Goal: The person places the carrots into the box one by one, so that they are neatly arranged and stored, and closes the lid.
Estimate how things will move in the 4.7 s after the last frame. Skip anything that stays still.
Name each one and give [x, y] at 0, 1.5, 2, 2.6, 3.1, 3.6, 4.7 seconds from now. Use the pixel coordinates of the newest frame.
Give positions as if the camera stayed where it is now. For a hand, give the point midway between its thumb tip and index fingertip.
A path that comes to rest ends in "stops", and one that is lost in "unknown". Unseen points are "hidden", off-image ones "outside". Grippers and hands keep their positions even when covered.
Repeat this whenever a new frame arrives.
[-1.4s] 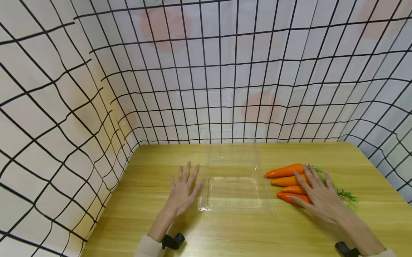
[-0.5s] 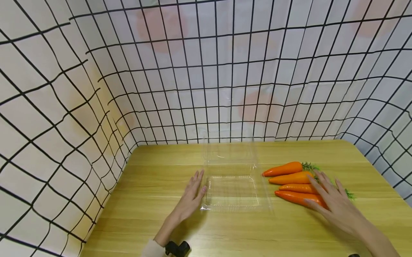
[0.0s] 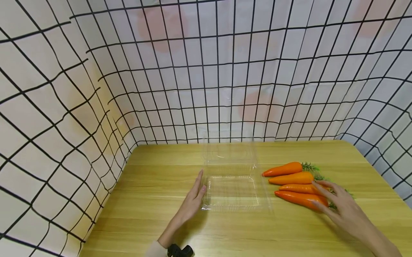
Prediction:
red-orange carrot with green top: [303, 199] hidden [295, 188] [284, 176] [265, 173] [250, 173] [230, 180]

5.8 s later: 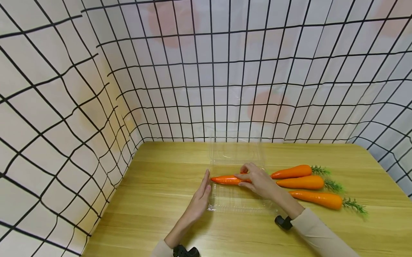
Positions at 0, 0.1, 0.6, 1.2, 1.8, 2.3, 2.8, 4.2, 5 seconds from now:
slender orange carrot with green top: [317, 198] [317, 198] [317, 198] [317, 198] [317, 198] [317, 198] [317, 198] [314, 198] [297, 181]
right hand: [239, 180] [239, 180] [243, 177] [267, 176] [286, 180] [299, 187] [311, 189] [319, 198] [303, 183]

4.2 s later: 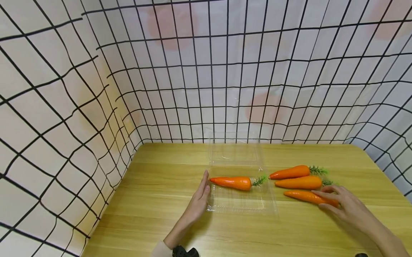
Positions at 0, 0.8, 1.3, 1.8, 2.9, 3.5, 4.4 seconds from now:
slender orange carrot with green top: [312, 197] [294, 180] [270, 179] [249, 183] [233, 189] [232, 189] [235, 190]
right hand: [317, 198] [301, 183] [277, 182] [256, 183] [239, 189] [237, 188] [266, 178]

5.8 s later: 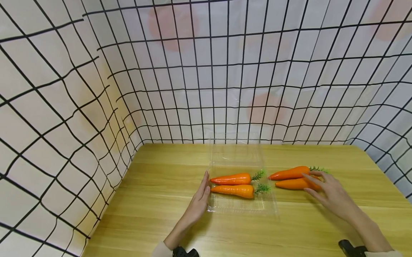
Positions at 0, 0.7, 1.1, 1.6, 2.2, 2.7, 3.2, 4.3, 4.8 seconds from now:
light orange carrot with green top: [299, 184] [299, 184] [298, 184] [298, 185] [298, 180] [291, 175] [271, 182] [242, 198] [240, 201]
right hand: [304, 181] [305, 184] [305, 184] [305, 185] [305, 182] [301, 177] [279, 182] [248, 196] [245, 198]

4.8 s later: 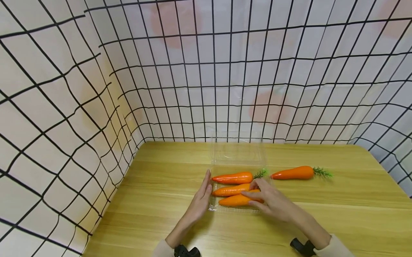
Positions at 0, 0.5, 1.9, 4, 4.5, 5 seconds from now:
right hand: [247, 197] [243, 199] [269, 180] [299, 171] stops

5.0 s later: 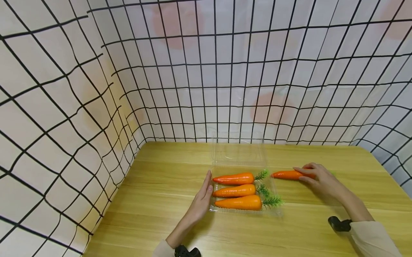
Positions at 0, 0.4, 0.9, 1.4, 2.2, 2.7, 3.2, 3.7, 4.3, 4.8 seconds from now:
dark orange carrot with green top: [294, 175] [294, 175] [290, 166] [273, 166] [245, 174] [239, 179] [235, 182] stops
right hand: [299, 173] [299, 173] [296, 166] [281, 165] [251, 172] [243, 178] [240, 180] [238, 181] [238, 180] [244, 174]

